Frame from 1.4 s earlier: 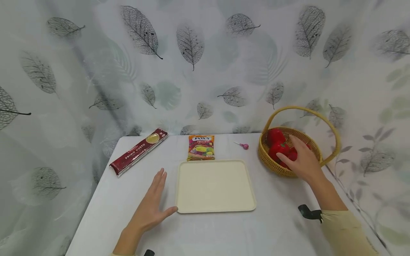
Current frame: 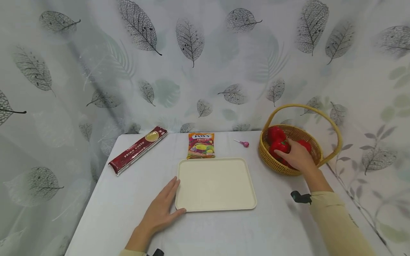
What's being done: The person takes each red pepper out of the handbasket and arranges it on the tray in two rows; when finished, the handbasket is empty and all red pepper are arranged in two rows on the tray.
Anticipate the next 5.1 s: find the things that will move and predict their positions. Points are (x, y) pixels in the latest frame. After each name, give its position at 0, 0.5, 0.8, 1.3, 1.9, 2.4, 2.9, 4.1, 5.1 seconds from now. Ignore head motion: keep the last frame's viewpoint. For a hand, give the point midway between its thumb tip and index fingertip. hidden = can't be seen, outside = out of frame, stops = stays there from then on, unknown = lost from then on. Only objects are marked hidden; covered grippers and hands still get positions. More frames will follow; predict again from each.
red bell pepper: (279, 149) (279, 148) (278, 147) (280, 144) (279, 142) (278, 140) (273, 138) (238, 147) (214, 150)
right hand: (283, 145) (282, 148) (282, 147) (284, 144) (285, 141) (283, 140) (277, 138) (242, 147) (217, 150)

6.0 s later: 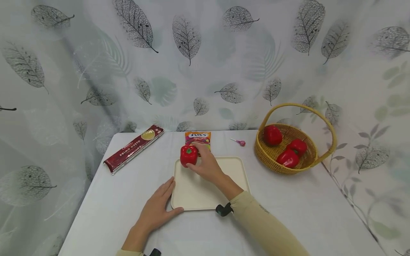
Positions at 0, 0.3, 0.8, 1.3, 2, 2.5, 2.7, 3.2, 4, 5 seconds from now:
right hand: (191, 155) (189, 157) (189, 158) (189, 159) (188, 159) (191, 157) (193, 155) (201, 153) (212, 151) (222, 150)

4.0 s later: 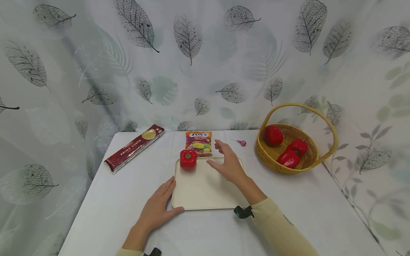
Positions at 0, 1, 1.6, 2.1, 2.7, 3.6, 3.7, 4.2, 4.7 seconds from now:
right hand: (212, 151) (222, 150) (237, 147) (249, 143) (267, 142) (295, 148) (295, 148) (291, 153) (288, 153)

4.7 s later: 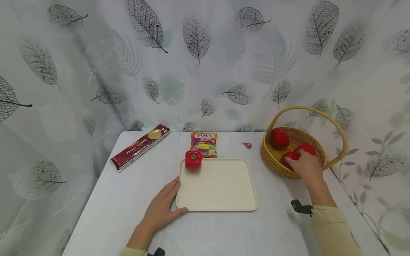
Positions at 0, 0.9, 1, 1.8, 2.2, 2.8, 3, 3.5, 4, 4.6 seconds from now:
red bell pepper: (291, 159) (287, 154) (287, 152) (284, 142) (277, 140) (263, 144) (261, 146) (255, 148) (249, 150) (244, 153)
right hand: (295, 157) (291, 151) (292, 150) (293, 143) (284, 141) (270, 146) (268, 147) (262, 149) (256, 150) (251, 154)

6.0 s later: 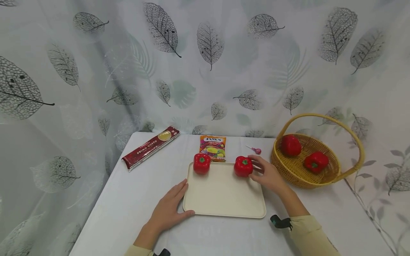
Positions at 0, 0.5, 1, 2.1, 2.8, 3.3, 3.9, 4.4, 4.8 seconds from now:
red bell pepper: (316, 162) (316, 162) (316, 162) (316, 162) (316, 162) (309, 163) (300, 162) (300, 158) (298, 155)
right hand: (250, 167) (249, 167) (252, 162) (297, 142) (310, 146) (308, 160) (308, 160) (307, 160) (305, 154)

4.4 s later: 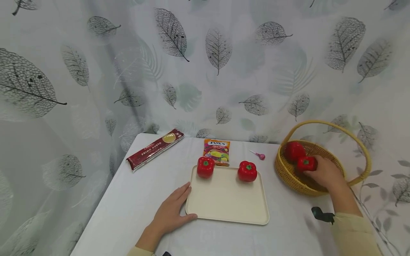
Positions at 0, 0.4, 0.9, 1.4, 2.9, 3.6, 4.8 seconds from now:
red bell pepper: (307, 164) (306, 161) (305, 160) (303, 157) (283, 159) (264, 163) (230, 179)
right hand: (312, 166) (310, 161) (311, 159) (310, 157) (288, 158) (268, 165) (232, 179)

